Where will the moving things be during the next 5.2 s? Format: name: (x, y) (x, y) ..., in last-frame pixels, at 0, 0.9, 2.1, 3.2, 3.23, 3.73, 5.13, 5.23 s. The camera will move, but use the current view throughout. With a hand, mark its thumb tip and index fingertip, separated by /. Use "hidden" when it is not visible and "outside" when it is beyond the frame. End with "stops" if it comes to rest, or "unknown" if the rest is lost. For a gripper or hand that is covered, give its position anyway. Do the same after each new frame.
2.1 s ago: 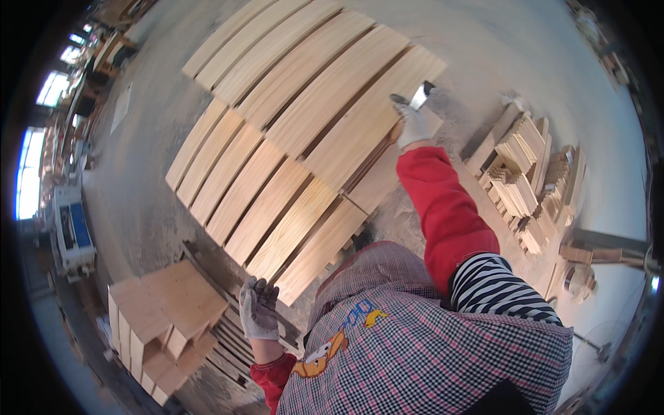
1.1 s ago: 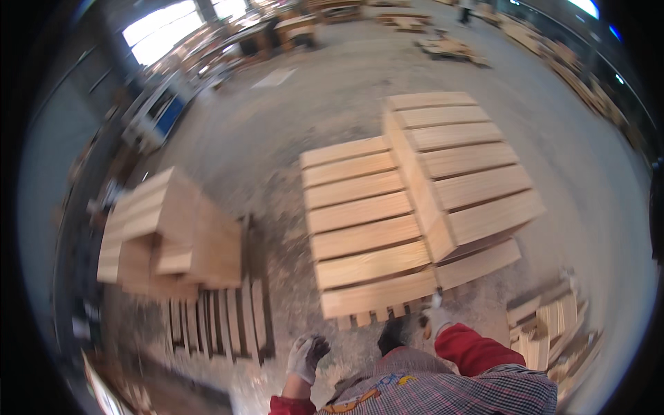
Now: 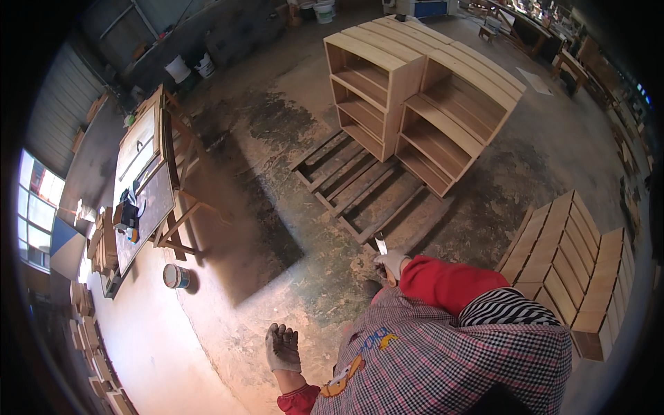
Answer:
metal putty knife: (383, 249) (325, 178) (325, 141) (448, 159) (449, 160) (422, 194) outside (378, 0)
rectangular wooden drawer frame: (438, 148) (438, 148) (438, 148) (443, 135) (444, 136) (412, 166) (370, 5) (368, 2)
left hand: (269, 332)/(274, 327) (193, 140)/(199, 138) (276, 68)/(280, 69) (349, 45)/(356, 42) (350, 45)/(356, 42) (355, 47)/(361, 45) (296, 47)/(299, 47) (307, 44)/(311, 44)
right hand: (373, 262)/(372, 267) (320, 178)/(315, 184) (303, 145)/(311, 145) (439, 149)/(445, 150) (441, 152)/(447, 153) (425, 183)/(433, 188) outside (375, 0)/outside

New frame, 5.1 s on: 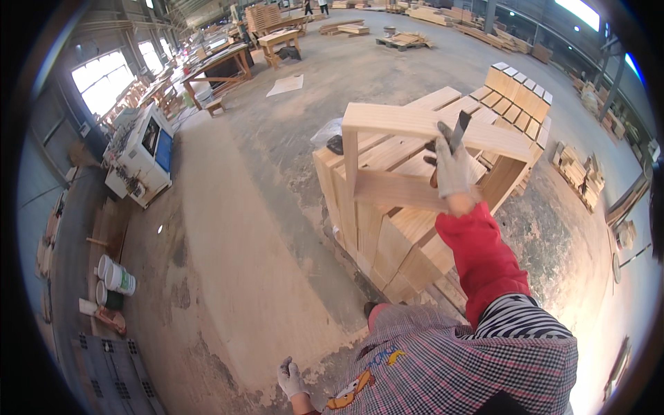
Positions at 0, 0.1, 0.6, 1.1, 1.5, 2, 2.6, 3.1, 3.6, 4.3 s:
metal putty knife: (458, 135) (458, 143) (452, 172) (444, 180) (504, 165) (542, 148) (524, 219) (517, 199) (517, 187) (517, 184)
rectangular wooden drawer frame: (431, 164) (429, 156) (401, 75) (356, 63) outside (416, 63) (468, 94) (477, 125) stops
left hand: (292, 365)/(289, 359) (293, 343)/(290, 336) (351, 215)/(340, 193) (359, 185)/(356, 160) (345, 155)/(335, 109) (435, 167)/(456, 131) (432, 151)/(452, 121) (431, 143)/(452, 117) stops
right hand: (439, 140)/(439, 128) (439, 148)/(440, 132) (432, 170)/(438, 156) (429, 175)/(439, 165) (482, 158)/(494, 146) (514, 153)/(530, 144) (511, 233)/(532, 216) (509, 219)/(524, 204) (511, 208)/(524, 192) (511, 206)/(522, 191)

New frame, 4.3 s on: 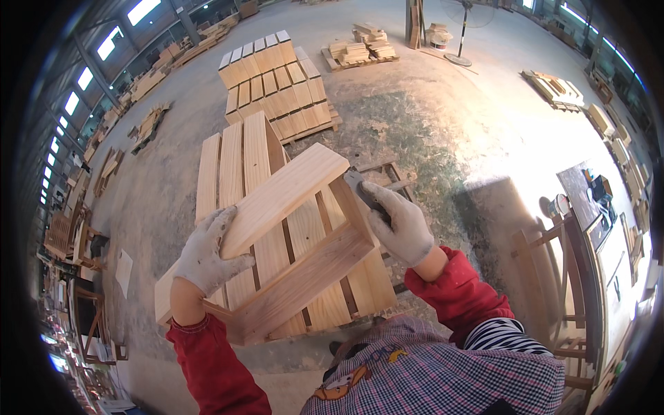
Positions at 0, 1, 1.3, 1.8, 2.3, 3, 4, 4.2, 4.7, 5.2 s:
metal putty knife: (358, 185) (362, 196) (386, 254) (379, 247) (379, 249) (388, 243) (188, 311) stops
rectangular wooden drawer frame: (275, 244) (279, 243) (283, 243) (278, 239) (279, 240) (259, 253) (234, 279) (229, 282) (232, 278) (231, 276)
left hand: (250, 263)/(231, 211) (244, 258)/(230, 209) (232, 243)/(226, 203) (219, 222)/(216, 195) (220, 225)/(217, 198) (236, 225)/(229, 196) (198, 253)/(214, 224) (196, 259)/(213, 225) (198, 252)/(213, 220) (196, 249)/(211, 216)
right hand: (377, 211)/(370, 185) (384, 220)/(373, 199) (400, 268)/(391, 252) (391, 262)/(384, 247) (392, 264)/(386, 251) (399, 259)/(394, 243) (209, 336)/(196, 316) (199, 333)/(185, 316) stops

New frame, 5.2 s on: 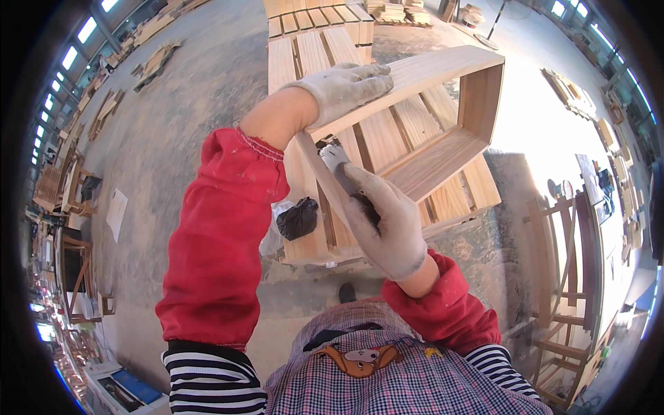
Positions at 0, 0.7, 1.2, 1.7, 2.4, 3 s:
metal putty knife: (338, 164) (344, 157) (338, 149) (359, 146) (328, 157) (363, 241)
left hand: (389, 83)/(381, 69) (388, 80)/(382, 71) (392, 82)/(384, 70) (388, 83)/(381, 72) (387, 81)/(381, 74) (363, 72)/(372, 63)
right hand: (358, 199)/(351, 168) (363, 200)/(358, 168) (358, 193)/(351, 158) (366, 181)/(362, 153) (357, 202)/(346, 167) (377, 266)/(370, 241)

